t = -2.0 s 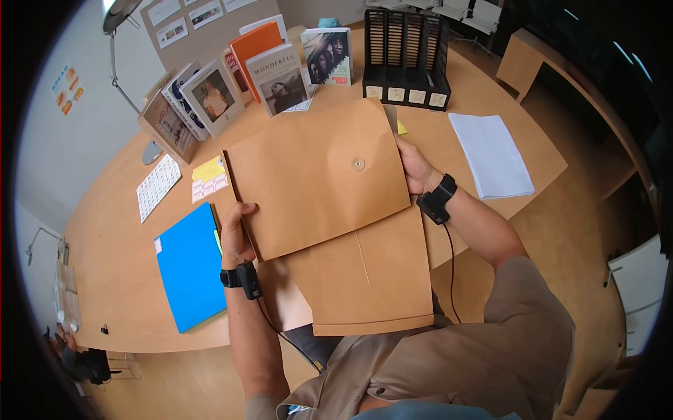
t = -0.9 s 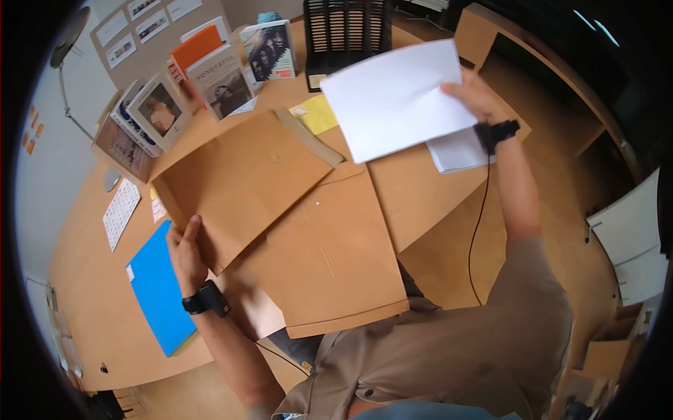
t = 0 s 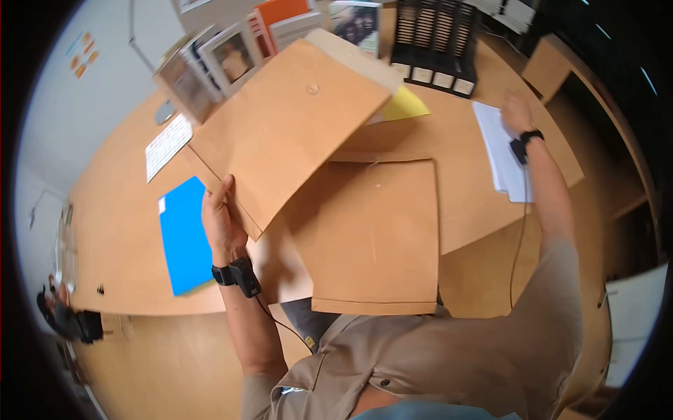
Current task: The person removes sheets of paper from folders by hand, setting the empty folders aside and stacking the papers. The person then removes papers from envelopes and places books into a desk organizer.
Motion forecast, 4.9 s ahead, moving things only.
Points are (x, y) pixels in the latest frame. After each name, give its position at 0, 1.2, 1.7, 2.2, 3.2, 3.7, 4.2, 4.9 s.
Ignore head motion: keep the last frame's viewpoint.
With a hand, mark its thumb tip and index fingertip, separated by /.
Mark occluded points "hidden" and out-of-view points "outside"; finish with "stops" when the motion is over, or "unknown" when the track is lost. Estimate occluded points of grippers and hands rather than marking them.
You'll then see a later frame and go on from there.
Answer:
brown string-tie envelope: (287, 126) (185, 239) stops
brown string-tie envelope: (374, 233) (374, 232) (374, 221) (380, 225) (372, 238) (371, 240) (361, 238) (362, 234)
left hand: (224, 179)/(223, 171) (253, 221)/(228, 186) (310, 159)/(315, 157) (307, 157)/(318, 171) (299, 152)/(315, 173) (302, 153)/(316, 175) (293, 149)/(312, 153) (336, 189)/(336, 171)
right hand: (506, 108)/(505, 100) (387, 150)/(388, 141) (346, 184)/(356, 182) (337, 190)/(344, 188) (331, 163)/(343, 160) (347, 184)/(351, 171) (351, 183)/(353, 161) (361, 158)/(367, 167)

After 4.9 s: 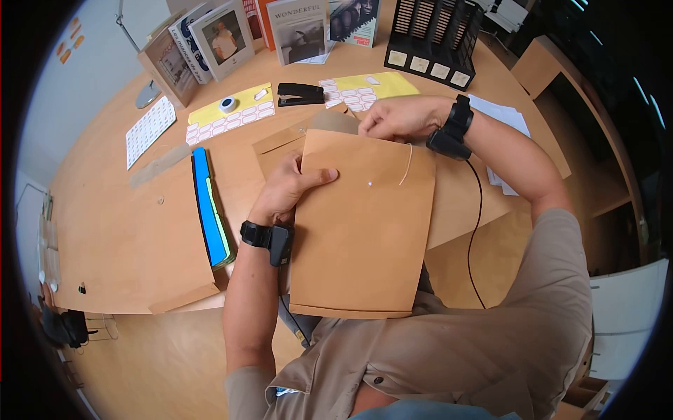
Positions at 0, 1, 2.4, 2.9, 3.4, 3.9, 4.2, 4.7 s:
brown string-tie envelope: (363, 223) (367, 223) (369, 227) (364, 220) (365, 228) (361, 235) stops
white paper sheets: hidden (385, 108) hidden (355, 122) (383, 98) (369, 92) (380, 68) (381, 106)
left hand: (339, 175)/(336, 156) (343, 182)/(340, 155) (349, 182)/(339, 139) (341, 175)/(326, 136) (326, 168)/(314, 157) (322, 174)/(322, 173) (314, 179)/(316, 175) (301, 190)/(308, 183)
right hand: (363, 144)/(369, 153) (389, 92)/(383, 89) (379, 184)/(369, 178) (370, 146)/(376, 141) (397, 77)/(406, 79) (415, 59)/(415, 56) (432, 37)/(427, 37) (427, 68)/(419, 56)

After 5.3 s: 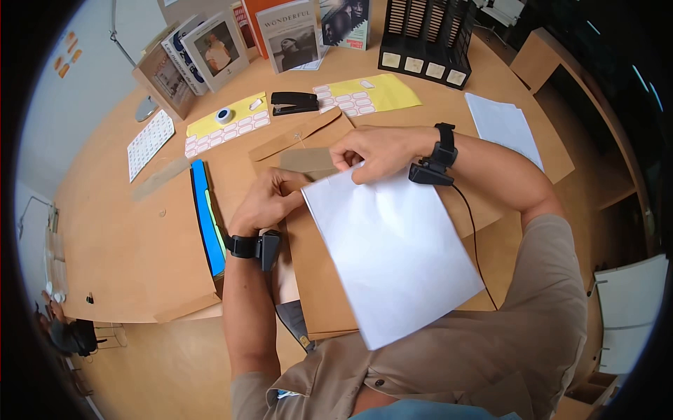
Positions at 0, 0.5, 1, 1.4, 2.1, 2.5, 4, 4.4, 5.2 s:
brown string-tie envelope: (321, 257) (316, 257) (315, 257) (311, 253) (319, 259) (321, 258) (352, 232) (353, 228) (163, 243)
white paper sheets: (389, 247) (386, 250) (386, 250) (386, 250) (386, 250) (388, 253) (515, 151) (513, 151) hidden
white paper sheets: hidden hidden (324, 171) (371, 85) (393, 241) (392, 248) (517, 150) (516, 150) (510, 143)
left hand: (301, 196)/(311, 192) (301, 193)/(308, 189) (303, 196)/(306, 191) (299, 187)/(298, 182) (299, 187)/(296, 181) (294, 183)/(292, 182) (291, 177)/(294, 170) (287, 170)/(295, 170) (112, 202)/(115, 202)
right hand: (359, 177)/(354, 171) (330, 167)/(339, 168) (335, 167)/(342, 169) outside (365, 179)/(364, 176) (387, 180)/(378, 170) (541, 158)/(548, 168) (550, 171)/(547, 176) (553, 148)/(556, 142)

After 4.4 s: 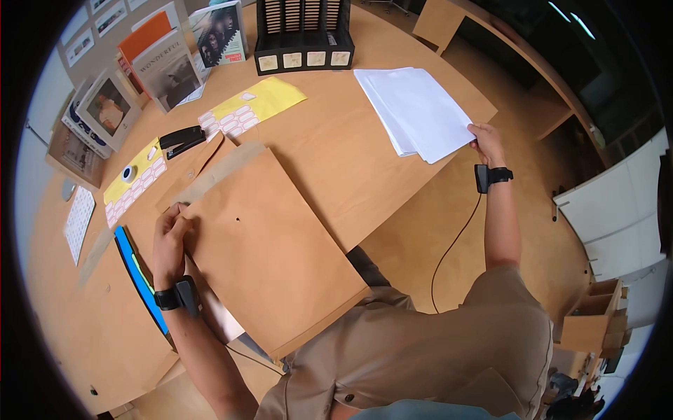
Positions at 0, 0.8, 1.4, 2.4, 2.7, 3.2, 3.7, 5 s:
brown string-tie envelope: (271, 250) (121, 319) (124, 303) (121, 314) stops
brown string-tie envelope: (200, 168) (200, 168) (200, 168) (247, 228) (248, 231) (234, 228) (209, 216) (223, 213)
white paper sheets: (426, 113) (414, 110) (409, 111) (401, 114) stops
left hand: (186, 218)/(195, 214) (68, 296)/(70, 295) (86, 291)/(76, 276) (178, 210)/(155, 191) (159, 213)/(154, 197) (151, 207)/(147, 193) (148, 212)/(160, 198) (162, 217)/(172, 202)
right hand: (469, 124)/(466, 130) (463, 101)/(466, 94) (399, 120)/(415, 102) (217, 163)/(210, 148) (213, 168)/(208, 149) (202, 153)/(196, 140) (189, 189)/(190, 175) (199, 164)/(203, 159)

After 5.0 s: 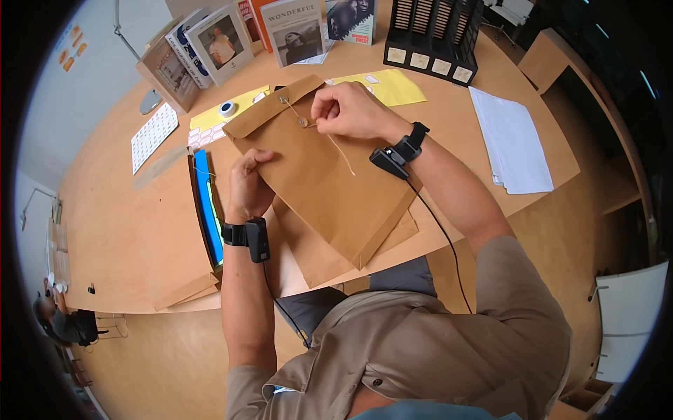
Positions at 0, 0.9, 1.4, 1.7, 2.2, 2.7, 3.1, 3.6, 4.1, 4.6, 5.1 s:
brown string-tie envelope: (326, 173) (327, 178) (328, 179) (331, 180) (340, 185) (341, 192) (337, 194) (349, 202) (353, 205) (348, 218) (351, 230)
left hand: (264, 154)/(279, 144) (264, 155)/(280, 145) (266, 157)/(279, 150) (270, 160)/(281, 154) (281, 165)/(287, 162) (280, 163)/(289, 160) (270, 152)/(283, 151) (288, 165)/(297, 159) (293, 166)/(303, 159) (296, 170)/(307, 165) (311, 182)/(322, 168)
right hand: (321, 120)/(326, 117) (319, 118)/(328, 123) (322, 131)/(333, 126) (324, 118)/(331, 119) (315, 140)/(323, 146) (307, 142)/(308, 146) (357, 103)/(347, 103) (325, 102)/(313, 88) (320, 117)/(327, 115) (329, 130)/(344, 147) (356, 166)/(355, 164)

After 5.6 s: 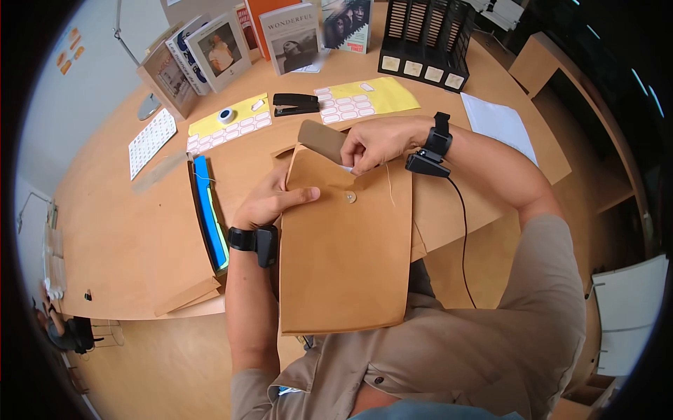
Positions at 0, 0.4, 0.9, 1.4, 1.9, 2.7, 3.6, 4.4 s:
brown string-tie envelope: (345, 239) (348, 229) (375, 176) (352, 181) (328, 138) (153, 231) (161, 230) (165, 237)
brown string-tie envelope: (417, 241) (417, 241) (417, 241) (417, 241) (417, 241) (417, 241) (358, 215) (345, 207)
white paper sheets: (348, 169) (340, 128) (403, 52) (527, 92) (500, 145) stops
left hand: (320, 194)/(322, 167) (317, 187)/(318, 164) (317, 179)/(327, 164) (297, 176)/(308, 156) (274, 161)/(274, 134) (120, 241)/(123, 235) (166, 186)/(157, 172) (278, 141)/(280, 144)
right hand: (360, 173)/(357, 171) (346, 130)/(351, 128) (425, 20)/(421, 25) (569, 32)/(563, 33) (500, 100)/(493, 98) (483, 141)/(479, 134) (359, 141)/(350, 120) (319, 102)/(324, 95)

